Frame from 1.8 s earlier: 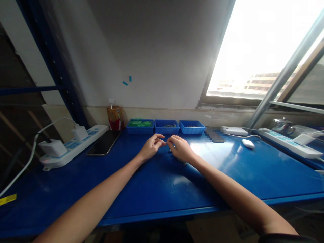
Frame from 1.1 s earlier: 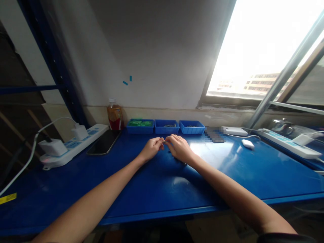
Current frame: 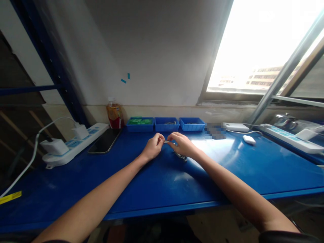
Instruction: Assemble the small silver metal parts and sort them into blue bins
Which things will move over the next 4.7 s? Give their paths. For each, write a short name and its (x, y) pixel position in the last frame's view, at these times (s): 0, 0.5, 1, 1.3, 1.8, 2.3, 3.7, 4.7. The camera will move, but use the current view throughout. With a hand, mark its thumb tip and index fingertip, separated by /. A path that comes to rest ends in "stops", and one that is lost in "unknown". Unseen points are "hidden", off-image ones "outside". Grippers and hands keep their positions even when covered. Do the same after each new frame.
small silver metal part: (166, 142) (167, 139) (171, 119) hidden hidden hidden hidden hidden
left hand: (164, 139)/(164, 141) (166, 141)/(167, 140) (169, 148)/(172, 144) (173, 155)/(177, 151) (168, 146)/(166, 148) (168, 144)/(169, 140) (168, 148)/(172, 146) (168, 142)/(170, 140)
right hand: (168, 144)/(168, 142) (168, 139)/(169, 141) (171, 122)/(173, 118) (177, 135)/(177, 134) (169, 148)/(168, 145) (169, 141)/(171, 147) (173, 147)/(173, 147) (169, 142)/(171, 145)

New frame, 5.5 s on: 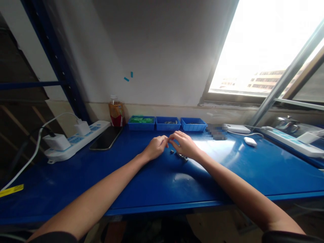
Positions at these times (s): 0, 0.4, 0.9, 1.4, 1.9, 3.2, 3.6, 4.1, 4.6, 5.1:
left hand: (169, 139)/(169, 146) (174, 155)/(173, 153) (169, 142)/(167, 142) (172, 143)/(171, 141) (171, 140)/(171, 144) (173, 154)/(173, 147) (170, 146)/(169, 143) (170, 147)/(169, 146) (170, 146)/(169, 143) (169, 142)/(170, 146)
right hand: (170, 142)/(169, 142) (191, 126)/(194, 121) (171, 145)/(168, 142) (172, 139)/(172, 143) (173, 137)/(172, 137) (176, 144)/(176, 146) (169, 142)/(170, 145) (170, 141)/(173, 148) (171, 142)/(173, 148) (171, 145)/(169, 144)

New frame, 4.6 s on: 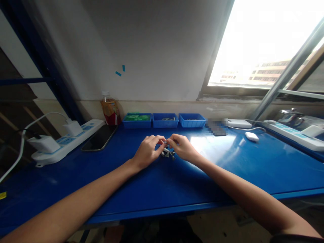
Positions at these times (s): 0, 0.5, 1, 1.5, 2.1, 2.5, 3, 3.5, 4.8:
small silver metal part: (166, 142) (165, 142) (165, 141) (171, 129) hidden hidden hidden hidden hidden
small silver metal part: hidden hidden hidden hidden (162, 144) (164, 141) (164, 138) (191, 120) hidden
left hand: (166, 145)/(166, 142) (165, 141)/(166, 145) (166, 143)/(165, 141) (162, 139)/(165, 140) (162, 144)/(162, 141) (164, 140)/(163, 134) (164, 140)/(164, 143) (161, 146)/(162, 146) (163, 139)/(164, 144)
right hand: (167, 140)/(170, 146) (168, 144)/(165, 143) (167, 140)/(167, 145) (174, 129)/(172, 130) (170, 140)/(168, 135) (167, 143)/(166, 143) (166, 143)/(164, 139) (190, 120)/(192, 115) (165, 143)/(163, 140)

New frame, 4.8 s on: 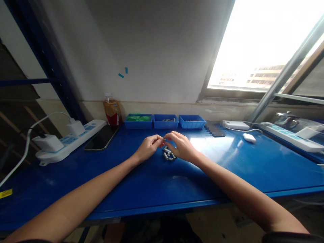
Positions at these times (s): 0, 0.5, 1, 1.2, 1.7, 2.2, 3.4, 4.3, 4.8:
left hand: (164, 140)/(165, 144) (163, 141)/(165, 142) (163, 151)/(165, 149) (163, 151)/(167, 149) (168, 144)/(167, 143) (171, 145)/(170, 144) (165, 137)/(166, 143) (165, 139)/(161, 144) (164, 143)/(167, 138)
right hand: (166, 143)/(164, 140) (170, 136)/(167, 137) (176, 144)/(175, 146) (178, 131)/(176, 132) (170, 141)/(167, 140) (169, 141)/(168, 143) (166, 145)/(165, 140) (164, 144)/(164, 140) (165, 139)/(167, 146)

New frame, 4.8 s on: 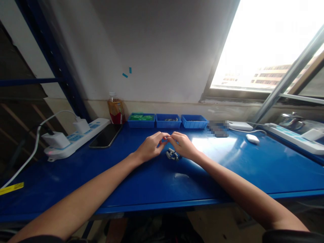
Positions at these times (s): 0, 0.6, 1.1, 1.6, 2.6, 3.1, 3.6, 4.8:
small silver metal part: (167, 138) (167, 137) (180, 118) hidden hidden hidden hidden hidden
small silver metal part: hidden hidden hidden (167, 143) (167, 131) hidden hidden hidden
small silver metal part: hidden hidden hidden hidden hidden (168, 145) (167, 139) (167, 138)
left hand: (167, 142)/(170, 138) (168, 136)/(168, 145) (169, 151)/(170, 149) (166, 143)/(165, 144) (166, 143)/(168, 141) (168, 145)/(166, 145) (167, 139)/(167, 138) (170, 143)/(172, 141)
right hand: (168, 138)/(170, 145) (170, 138)/(167, 139) (182, 120)/(181, 120) (171, 139)/(168, 137) (169, 130)/(169, 131) (172, 141)/(170, 138) (168, 141)/(167, 141) (172, 143)/(168, 140)

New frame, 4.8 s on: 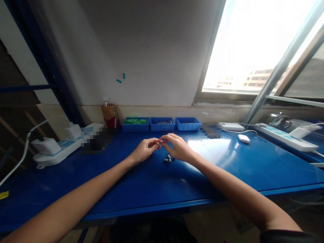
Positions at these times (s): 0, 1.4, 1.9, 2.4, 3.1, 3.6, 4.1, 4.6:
small silver metal part: (160, 141) (177, 118) hidden hidden hidden hidden hidden hidden
small silver metal part: hidden hidden hidden (162, 146) (162, 143) (161, 142) (188, 123) hidden
left hand: (162, 145)/(164, 144) (167, 161)/(169, 155) (163, 160)/(168, 157) (161, 151)/(162, 152) (164, 144)/(161, 142) (162, 141)/(162, 148) (170, 167)/(173, 164) (160, 147)/(159, 143)
right hand: (165, 146)/(161, 142) (178, 121)/(180, 117) (166, 142)/(165, 137) (164, 147)/(161, 144) (164, 143)/(163, 145) (163, 146)/(161, 145) (186, 124)/(189, 121) (163, 148)/(160, 143)

